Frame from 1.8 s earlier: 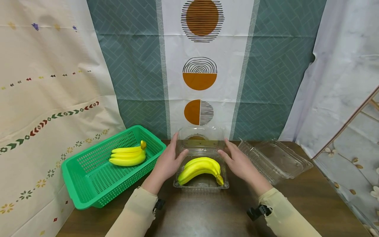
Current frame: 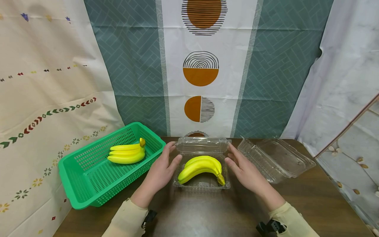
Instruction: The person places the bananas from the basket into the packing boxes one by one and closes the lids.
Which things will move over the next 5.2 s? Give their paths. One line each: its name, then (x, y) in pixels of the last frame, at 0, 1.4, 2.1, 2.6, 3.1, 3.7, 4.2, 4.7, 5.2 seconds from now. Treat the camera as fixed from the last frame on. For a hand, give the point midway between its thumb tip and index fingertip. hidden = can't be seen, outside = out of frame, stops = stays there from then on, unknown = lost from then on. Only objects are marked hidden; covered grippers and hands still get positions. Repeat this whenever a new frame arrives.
left hand: (177, 149) (179, 160) (180, 164) (181, 165) (181, 166) (176, 169) (176, 170) (174, 171) (173, 178)
right hand: (225, 151) (225, 162) (223, 166) (221, 170) (221, 170) (224, 171) (225, 171) (225, 180) (225, 183)

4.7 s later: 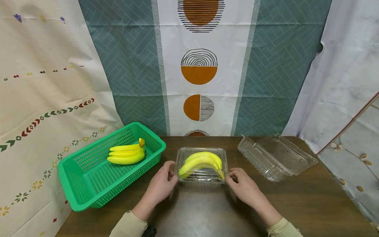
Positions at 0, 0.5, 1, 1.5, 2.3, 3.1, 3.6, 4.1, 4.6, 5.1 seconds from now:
left hand: (174, 171) (173, 178) (172, 181) (173, 181) (173, 181) (173, 178) (173, 172) (174, 167) (177, 169) (185, 173)
right hand: (225, 179) (225, 183) (227, 183) (227, 183) (227, 183) (225, 178) (227, 171) (225, 171) (219, 175) (215, 180)

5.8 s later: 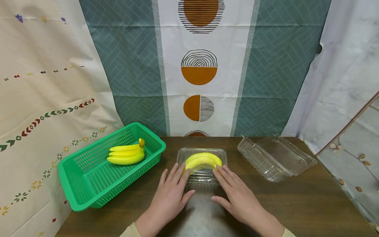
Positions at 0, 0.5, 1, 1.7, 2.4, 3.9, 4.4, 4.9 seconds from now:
clear plastic clamshell box: (202, 167) (202, 167) (201, 166) (201, 163) (198, 159) (194, 148) (193, 147) (192, 145)
yellow banana bunch: (202, 161) (202, 160) (202, 159) (201, 157) (199, 152) (194, 143) (193, 141) (192, 139)
left hand: (190, 181) (191, 183) (191, 182) (191, 178) (189, 173) (185, 158) (184, 155) (185, 154)
right hand: (211, 185) (210, 186) (210, 186) (210, 181) (207, 175) (200, 162) unknown

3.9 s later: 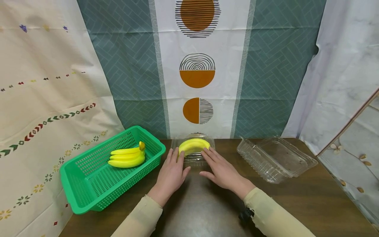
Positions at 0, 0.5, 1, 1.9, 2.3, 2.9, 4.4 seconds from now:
yellow banana bunch: (194, 145) (192, 143) (192, 141) (190, 139) stops
left hand: (185, 160) (184, 157) (185, 156) (184, 154) (183, 154) (184, 153) (193, 155)

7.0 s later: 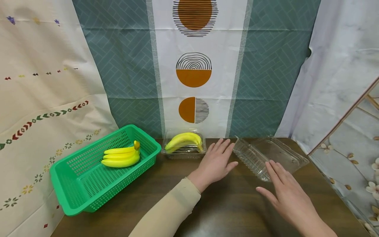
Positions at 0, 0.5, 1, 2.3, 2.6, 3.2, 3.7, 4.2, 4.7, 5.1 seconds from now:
clear plastic clamshell box: (270, 157) (270, 158) (268, 159) (264, 161) (262, 162) (260, 163) (258, 164) (255, 165) (253, 165) (251, 166)
right hand: (260, 176) (261, 180) (258, 184) (249, 195) (250, 196) (254, 194) (255, 193) unknown

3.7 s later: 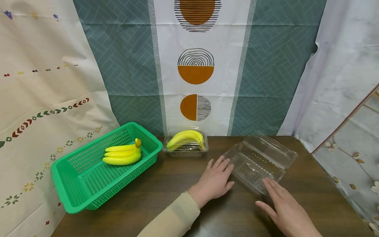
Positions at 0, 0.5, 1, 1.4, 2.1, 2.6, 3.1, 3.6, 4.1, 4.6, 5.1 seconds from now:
clear plastic clamshell box: (261, 163) (258, 164) (256, 164) (253, 164) (250, 165) (246, 165) (240, 163) (237, 162) stops
left hand: (232, 174) (232, 178) (231, 184) (232, 188) (230, 194) stops

